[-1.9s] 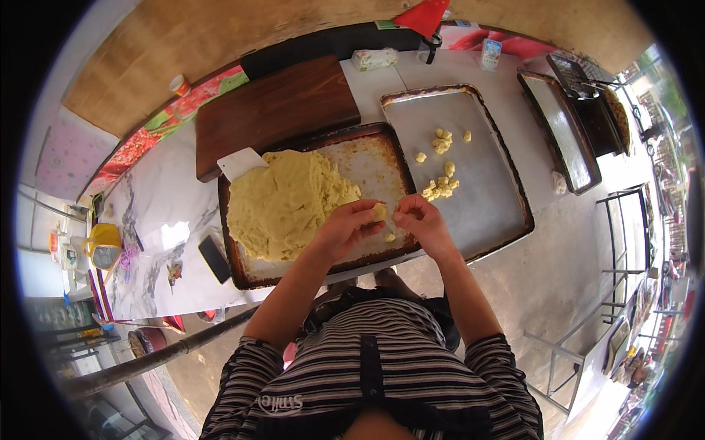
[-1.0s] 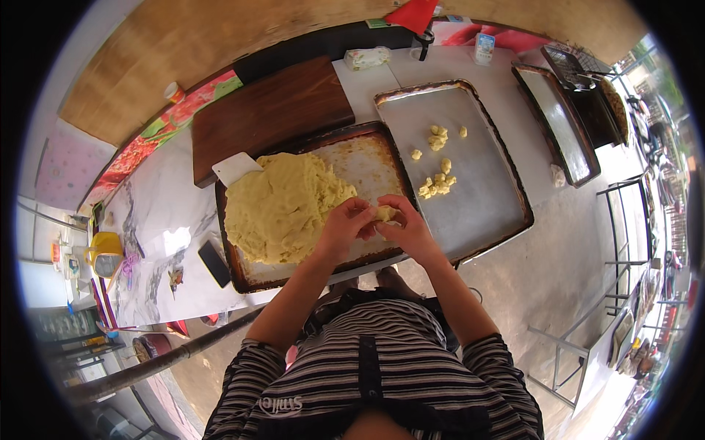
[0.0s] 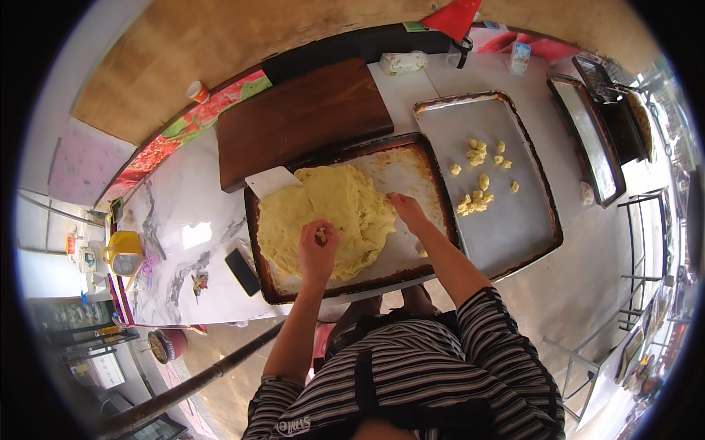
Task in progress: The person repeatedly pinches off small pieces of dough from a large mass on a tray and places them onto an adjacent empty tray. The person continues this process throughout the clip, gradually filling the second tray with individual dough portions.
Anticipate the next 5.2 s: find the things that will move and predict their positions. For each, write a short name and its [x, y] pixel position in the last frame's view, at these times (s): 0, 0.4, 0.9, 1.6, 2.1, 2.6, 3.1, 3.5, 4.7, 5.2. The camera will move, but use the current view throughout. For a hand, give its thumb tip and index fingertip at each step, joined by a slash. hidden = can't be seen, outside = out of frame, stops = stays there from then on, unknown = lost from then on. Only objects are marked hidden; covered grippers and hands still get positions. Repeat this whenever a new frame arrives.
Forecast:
small dough piece: [321, 234] [325, 235] [346, 230] hidden hidden hidden hidden hidden hidden hidden
yellow dough portion: hidden [388, 222] [401, 222] [381, 226] [369, 223] [385, 229] [411, 223] [392, 234] [393, 263] [392, 261]
left hand: [336, 233]/[329, 226] [341, 234]/[333, 225] [357, 229]/[353, 222] [369, 212]/[399, 208] [354, 196]/[375, 179] [366, 205]/[374, 175] [390, 224]/[393, 191] [374, 196]/[398, 196] [401, 238]/[415, 239] [398, 235]/[408, 217]
right hand: [390, 195]/[391, 197] [384, 214]/[386, 213] [410, 220]/[411, 214] [388, 224]/[381, 211] [386, 236]/[382, 205] [407, 227]/[392, 197] [420, 202]/[406, 177] [399, 234]/[401, 202] [415, 245]/[415, 231] [414, 242]/[411, 228]

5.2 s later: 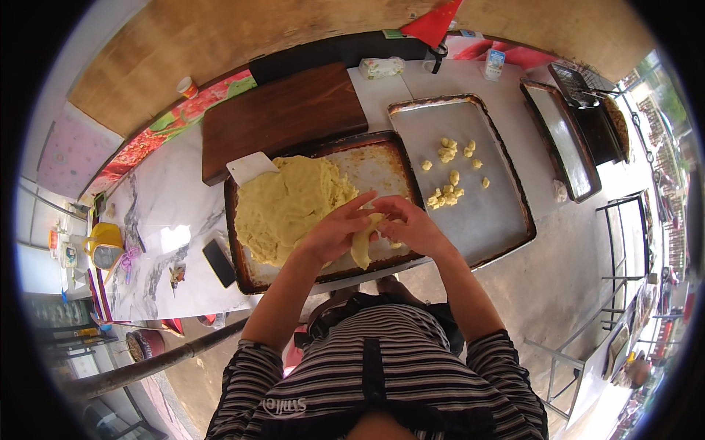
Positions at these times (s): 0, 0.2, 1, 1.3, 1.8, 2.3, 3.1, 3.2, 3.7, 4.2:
yellow dough portion: [361, 241] [363, 243] [364, 245] [362, 237] [360, 245] [370, 241] [376, 237] [371, 235] [380, 229] [387, 221]
left hand: [367, 214]/[377, 200] [375, 222]/[383, 226] [377, 221]/[387, 221] [369, 219]/[376, 207] [374, 223]/[378, 231] [379, 217]/[391, 221] [375, 225]/[381, 233] [374, 223]/[379, 230] [373, 216]/[377, 218] [375, 215]/[376, 214]
right hand: [382, 222]/[380, 210] [382, 227]/[378, 211] [383, 230]/[380, 220] [391, 222]/[388, 211] [386, 229]/[383, 217] [388, 230]/[386, 219] [393, 232]/[390, 217] [397, 225]/[397, 213] [389, 222]/[388, 216] [384, 221]/[385, 213]

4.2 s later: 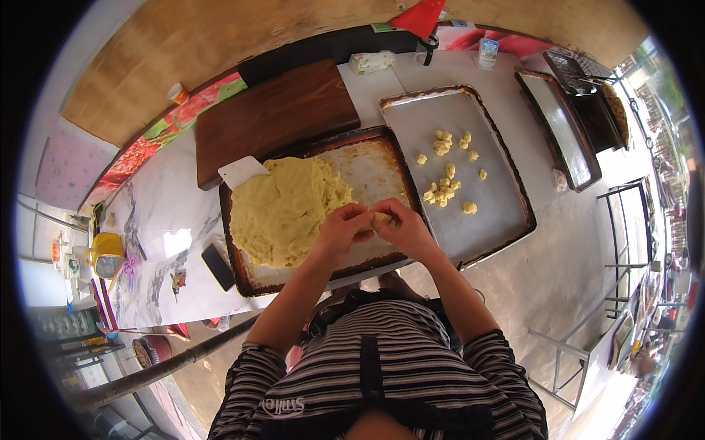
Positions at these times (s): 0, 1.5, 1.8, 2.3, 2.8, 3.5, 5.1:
yellow dough portion: [380, 219] [319, 226] [280, 220] hidden hidden hidden hidden
left hand: [368, 214]/[369, 213] [322, 224]/[324, 215] [289, 223]/[283, 212] [289, 213]/[282, 205] [292, 199]/[287, 195] [328, 181]/[333, 178] [310, 179]/[347, 165]
right hand: [377, 220]/[378, 211] [383, 231]/[386, 219] [402, 190]/[396, 187] [322, 179]/[321, 191] [330, 206]/[336, 208] [333, 198]/[342, 180] [328, 197]/[332, 167]

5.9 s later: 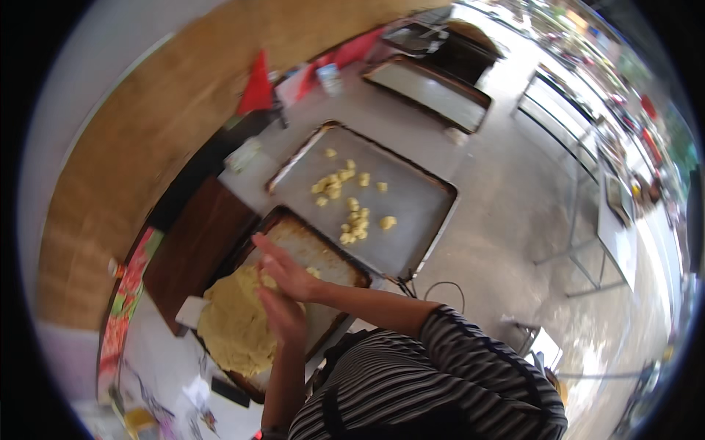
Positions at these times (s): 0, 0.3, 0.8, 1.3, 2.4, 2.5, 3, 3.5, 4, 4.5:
yellow dough portion: [269, 282] [287, 273] [293, 297] [299, 313] [306, 311] [309, 316] [304, 306] [302, 305] [307, 304] [302, 297]
left hand: [258, 294]/[261, 267] [259, 284]/[262, 260] [278, 274]/[301, 276] [294, 284]/[308, 291] [294, 290]/[302, 273] [301, 291]/[312, 283] [297, 290]/[311, 290] [293, 290]/[299, 274] [304, 292]/[316, 294] [299, 288]/[305, 285]
right hand: [259, 264]/[256, 244] [280, 254]/[271, 240] [295, 282]/[284, 260] [308, 292]/[296, 279] [312, 291]/[307, 281] [311, 295]/[304, 285] [311, 279]/[313, 277] [313, 286]/[309, 277] [315, 292]/[310, 283] [309, 289]/[304, 281]

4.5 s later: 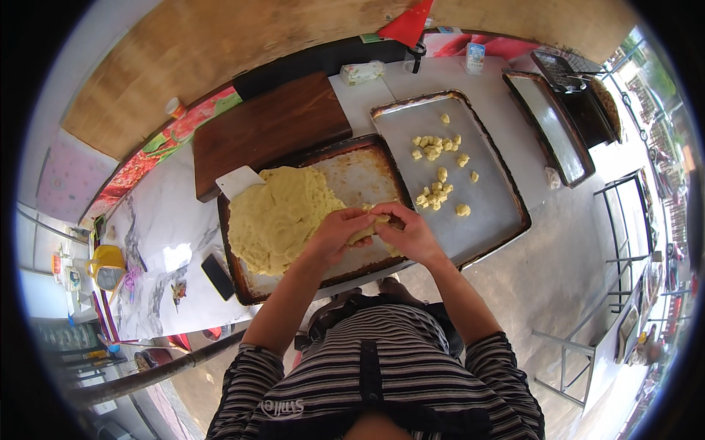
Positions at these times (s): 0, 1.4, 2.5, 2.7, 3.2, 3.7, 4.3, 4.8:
yellow dough portion: [366, 229] [378, 221] [318, 233] [314, 241] hidden hidden hidden hidden
rough dough lump: [368, 208] [368, 208] [368, 208] [361, 206] [371, 233] [357, 243] [369, 242] [366, 243]
left hand: [370, 218]/[374, 219] [370, 213]/[369, 218] [329, 228]/[323, 218] [325, 234]/[319, 225] [333, 223]/[342, 224] [331, 217]/[337, 220] [332, 220]/[344, 228] [339, 217]/[346, 222]
right hand: [379, 225]/[377, 215] [377, 223]/[374, 210] [407, 201]/[407, 199] [368, 223]/[368, 208] [345, 239]/[347, 235] [372, 218]/[375, 207] [377, 218]/[379, 215] [370, 221]/[373, 216]

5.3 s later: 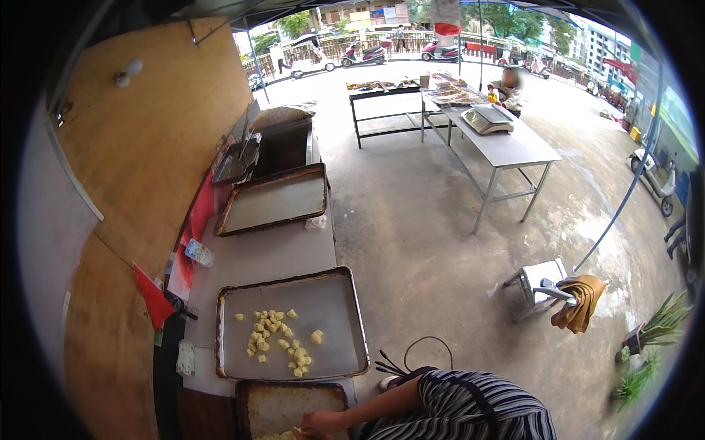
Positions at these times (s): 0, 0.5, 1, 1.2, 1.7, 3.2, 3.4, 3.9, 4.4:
left hand: [297, 420]/[305, 415] [297, 424]/[306, 419] [299, 433]/[309, 428] [300, 435]/[310, 431] [301, 435]/[309, 430] [295, 439]/[302, 425] [287, 438]/[294, 422] outside/[287, 424] outside/[278, 421]
right hand: [307, 433]/[304, 429] outside/[309, 437] [304, 436]/[303, 432] [304, 435]/[304, 432] [305, 437]/[305, 435] [298, 436]/[291, 430] outside [288, 433]/[276, 422] [277, 438]/[263, 423]

